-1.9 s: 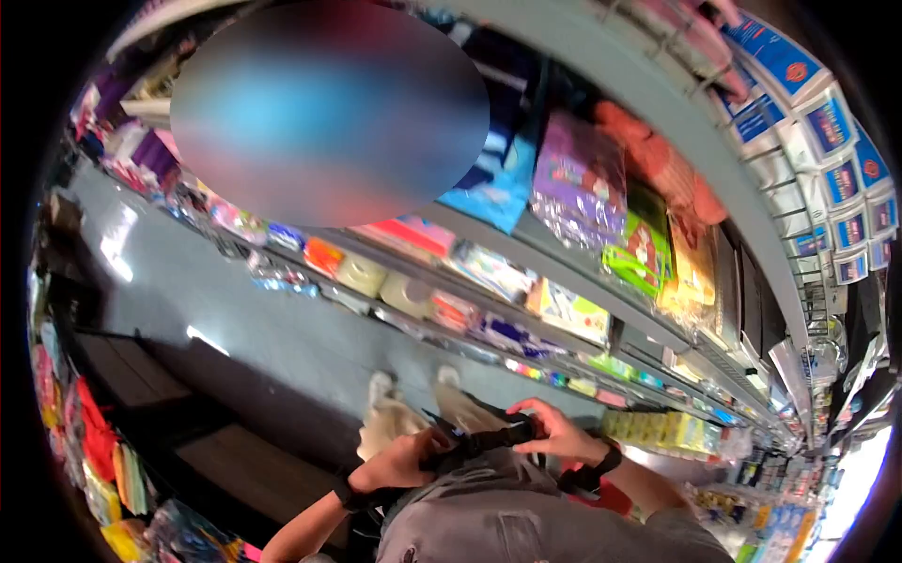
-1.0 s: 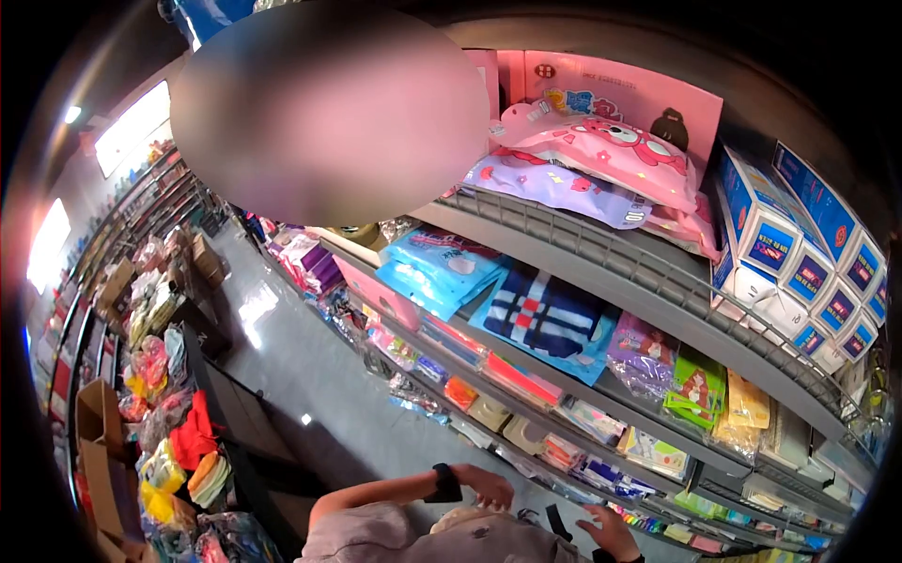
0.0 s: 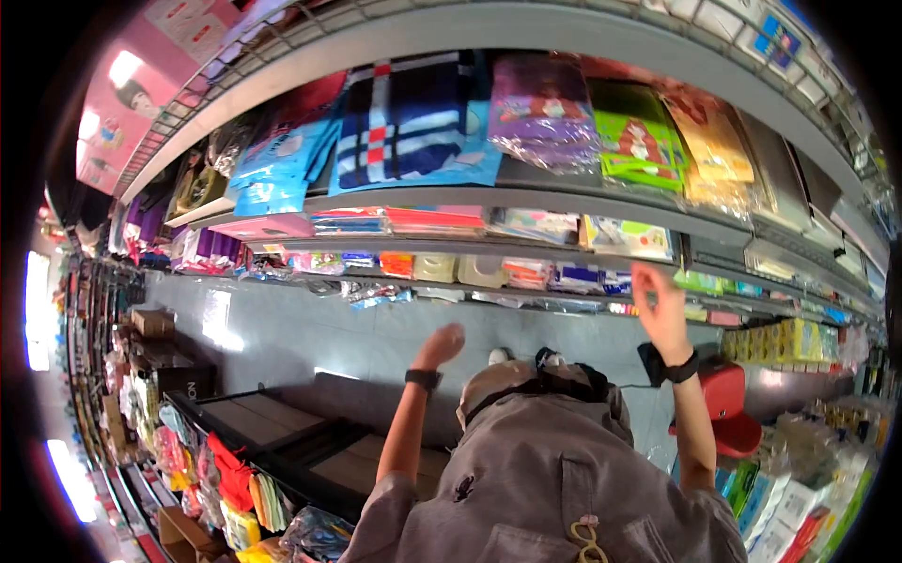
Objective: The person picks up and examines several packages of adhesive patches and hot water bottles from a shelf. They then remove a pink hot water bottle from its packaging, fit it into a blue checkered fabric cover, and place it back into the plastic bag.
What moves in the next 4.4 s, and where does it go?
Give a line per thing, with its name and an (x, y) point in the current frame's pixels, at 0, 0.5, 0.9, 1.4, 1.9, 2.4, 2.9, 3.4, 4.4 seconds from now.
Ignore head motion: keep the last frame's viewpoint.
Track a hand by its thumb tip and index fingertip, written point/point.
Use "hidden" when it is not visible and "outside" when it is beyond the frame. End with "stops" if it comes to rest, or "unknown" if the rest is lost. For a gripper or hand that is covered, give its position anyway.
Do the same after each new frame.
yellow patch pack in clear wrap: (713, 148) (713, 148) (720, 142) (724, 153) (718, 278) (701, 281) (682, 295) (640, 262) (583, 259)
left hand: (461, 336)/(460, 333) (555, 167)/(566, 114) (550, 154)/(567, 105) (620, 199)/(632, 156) (694, 255)/(717, 254) (656, 325)/(684, 262) (646, 311)/(656, 251) (612, 284)/(612, 224) (530, 288)/(540, 232)
right hand: (637, 286)/(635, 271) (682, 180)/(688, 153) (704, 194)/(723, 164) (753, 197)/(755, 177) (763, 327)/(759, 305) (760, 305)/(750, 284) (752, 295)/(737, 274) (748, 276)/(732, 258) (753, 208)/(747, 200)

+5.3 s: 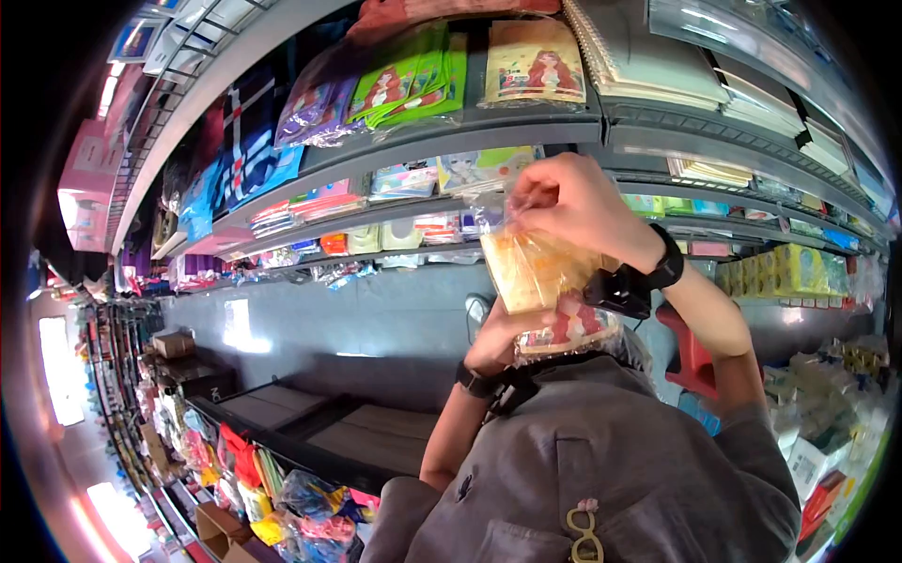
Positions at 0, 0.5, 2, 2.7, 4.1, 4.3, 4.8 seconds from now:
yellow patch pack in clear wrap: (543, 274) (466, 239) (270, 246) (456, 293) (502, 433) (502, 430) (526, 455)
yellow patch pack in clear wrap: (544, 270) (440, 272) (351, 237) (531, 296) (591, 379) (571, 397) (598, 414)
left hand: (548, 317)/(550, 273) (453, 305)/(445, 266) (311, 276)/(270, 228) (494, 315)/(446, 294) (506, 453)/(473, 437) (546, 455)/(529, 431) (594, 471)/(575, 454)
right hand: (516, 215)/(516, 204) (521, 117)/(526, 96) (422, 240)/(415, 208) (523, 326)/(560, 231) (632, 402)/(628, 384) (627, 401)/(612, 393) (670, 398)/(630, 372)

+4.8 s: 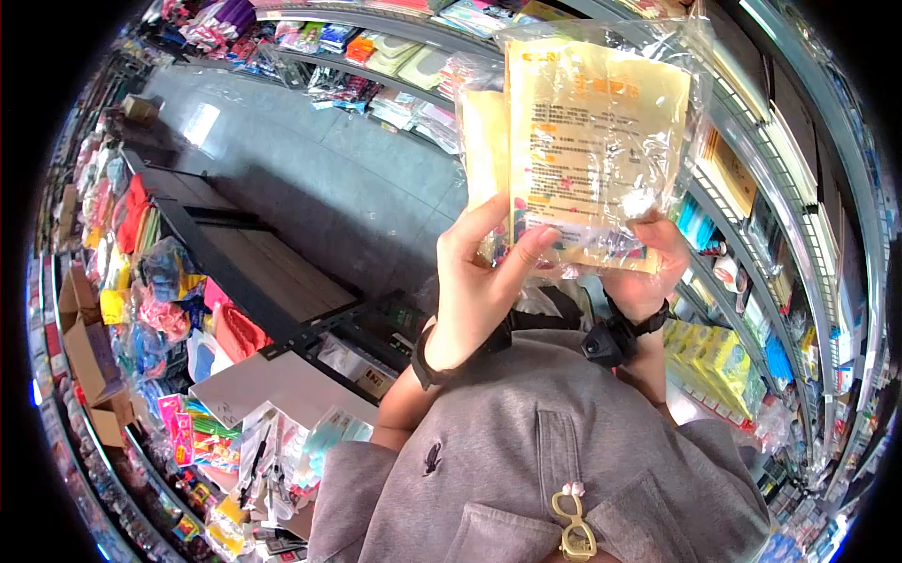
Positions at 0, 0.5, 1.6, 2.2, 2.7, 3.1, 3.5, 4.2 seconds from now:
yellow patch pack in clear wrap: (486, 155) (478, 183) (441, 207) (414, 204) (408, 199) (405, 193) (454, 125) (549, 5)
yellow patch pack in clear wrap: (595, 152) (595, 182) (563, 194) (538, 183) (528, 175) (522, 168) (614, 111) (606, 9)
left hand: (551, 234)/(539, 197) (549, 278)/(531, 238) (520, 294)/(502, 255) (498, 281)/(479, 244) (489, 271)/(475, 238) (488, 261)/(472, 232) (469, 157)/(409, 116) (573, 53)/(554, 11)
right hand: (650, 232)/(620, 178) (635, 268)/(616, 208) (610, 278)/(588, 231) (601, 272)/(578, 215) (615, 247)/(577, 195) (610, 238)/(563, 185) (688, 149)/(617, 112) (620, 44)/(627, 6)

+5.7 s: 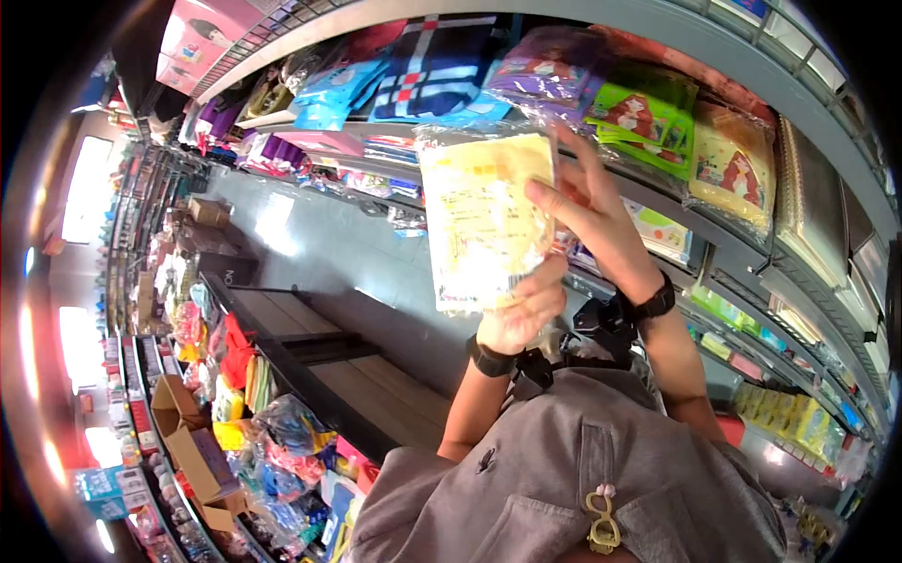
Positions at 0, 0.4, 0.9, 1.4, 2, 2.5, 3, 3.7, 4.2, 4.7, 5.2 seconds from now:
yellow patch pack in clear wrap: (502, 218) (511, 245) (695, 281) (783, 331) (797, 337) (797, 335) (789, 342) (790, 358) (795, 366) (798, 376) (803, 386)
yellow patch pack in clear wrap: (489, 218) (499, 248) (697, 286) (788, 336) (803, 341) (804, 339) (796, 347) (797, 363) (802, 371) (805, 382) (810, 394)
left hand: (518, 242)/(542, 253) (500, 352)/(563, 301) (673, 341)/(712, 362) (757, 353)/(779, 387) (784, 358)/(802, 390) (786, 361)/(799, 393) (780, 370)/(792, 403) (780, 389)/(790, 417) (788, 399)/(790, 427) (786, 407)/(791, 431) (788, 420)/(788, 441)
right hand: (531, 190)/(552, 130) (557, 190)/(553, 131) (770, 266)/(766, 204) (841, 328)/(838, 285) (844, 329)/(840, 293) (840, 331)/(837, 297) (834, 340)/(831, 302) (838, 356)/(837, 326) (834, 367)/(838, 335) (841, 373)/(839, 338) (844, 393)/(846, 367)

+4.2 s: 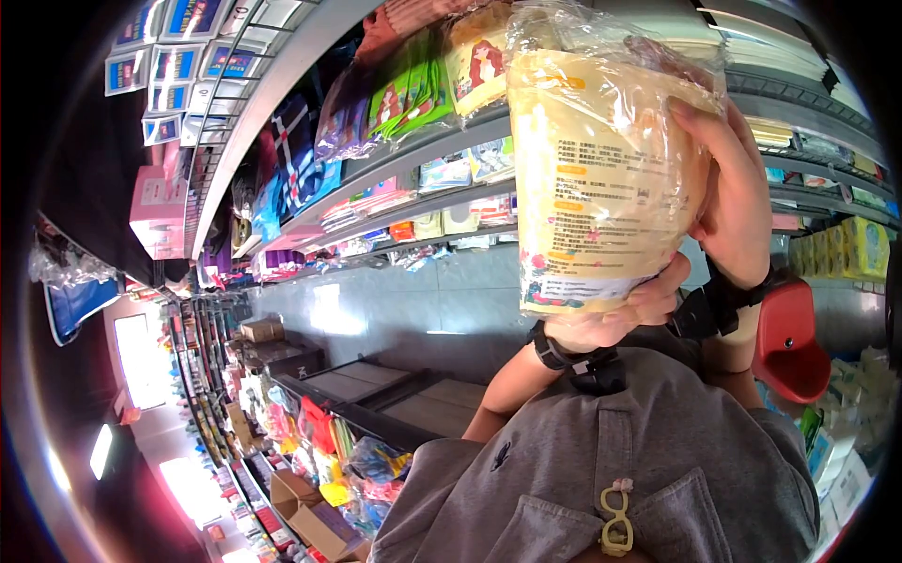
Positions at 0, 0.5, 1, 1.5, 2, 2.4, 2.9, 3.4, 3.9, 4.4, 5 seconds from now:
yellow patch pack in clear wrap: (617, 176) (631, 184) (660, 191) (681, 182) (620, 139) (528, 152) (480, 57) (461, 57) (466, 71) stops
yellow patch pack in clear wrap: (609, 176) (624, 184) (661, 192) (685, 184) (617, 138) (541, 145) (477, 47) (463, 40) (472, 34) stops
purple patch pack in clear wrap: (344, 120) (344, 120) (344, 120) (344, 120) (344, 120) (344, 120) (344, 120) (344, 120) (344, 122) (374, 164) (378, 153)
purple patch pack in clear wrap: hidden hidden hidden hidden hidden hidden hidden hidden hidden (311, 140) (323, 159)
left hand: (629, 222)/(668, 259) (638, 235)/(681, 262) (668, 250)/(696, 281) (677, 245)/(701, 274) (625, 198)/(654, 224) (521, 189)/(532, 148) (444, 66)/(417, 51) (366, 138)/(358, 124) (342, 150)/(326, 134) (393, 222)/(380, 207) (364, 191)/(338, 172)
right hand: (695, 127)/(673, 87) (701, 123)/(669, 87) (750, 148)/(728, 112) (775, 155)/(759, 118) (699, 93)/(682, 68) (566, 107)/(588, 47) (481, 104)/(457, 50) (486, 54)/(453, 41) (406, 155)/(395, 140) (377, 189)/(382, 184) (387, 192)/(388, 177)

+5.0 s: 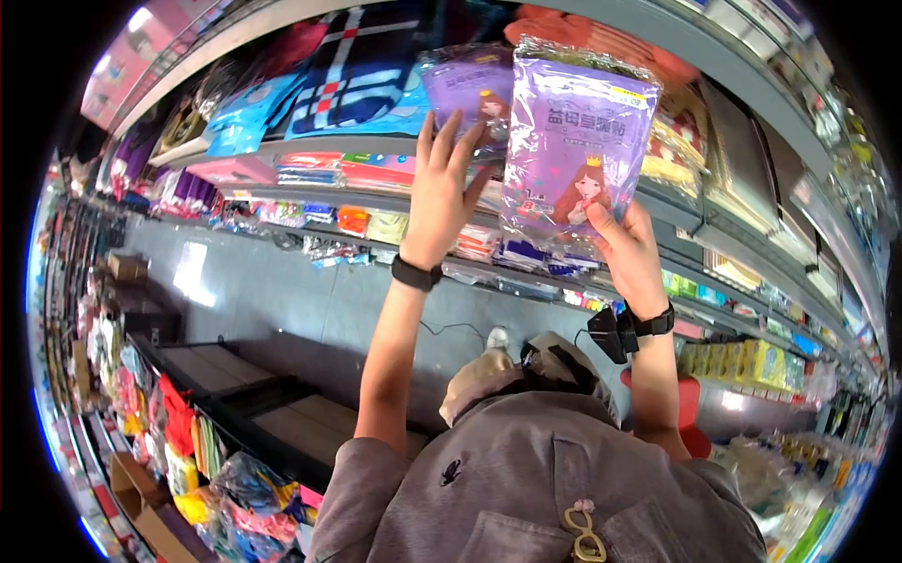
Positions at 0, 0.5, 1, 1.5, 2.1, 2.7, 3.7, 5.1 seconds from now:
yellow patch pack in clear wrap: (681, 129) (681, 129) (681, 129) (681, 129) (681, 129) (681, 129) (689, 152) (703, 147)
purple patch pack in clear wrap: (578, 152) (607, 179) (598, 184) (495, 85) stops
purple patch pack in clear wrap: (472, 96) (480, 84) (500, 108) hidden hidden hidden hidden hidden
green patch packet: (562, 100) (562, 100) (562, 100) (562, 100) (562, 100) (580, 107) (575, 123) (604, 179)
left hand: (480, 167)/(481, 125) (461, 124)/(473, 102) (570, 220)/(567, 174) (464, 80)/(467, 85) (596, 124)/(600, 90) (582, 133)/(615, 105) (575, 138)/(609, 108) (592, 259)/(579, 195)
right hand: (593, 206)/(579, 185) (614, 248)/(604, 229) (610, 266)/(603, 228) (645, 269)/(634, 232) (698, 193)/(706, 177) (691, 190)/(687, 157) (686, 191)/(686, 193) (639, 232)/(670, 176)

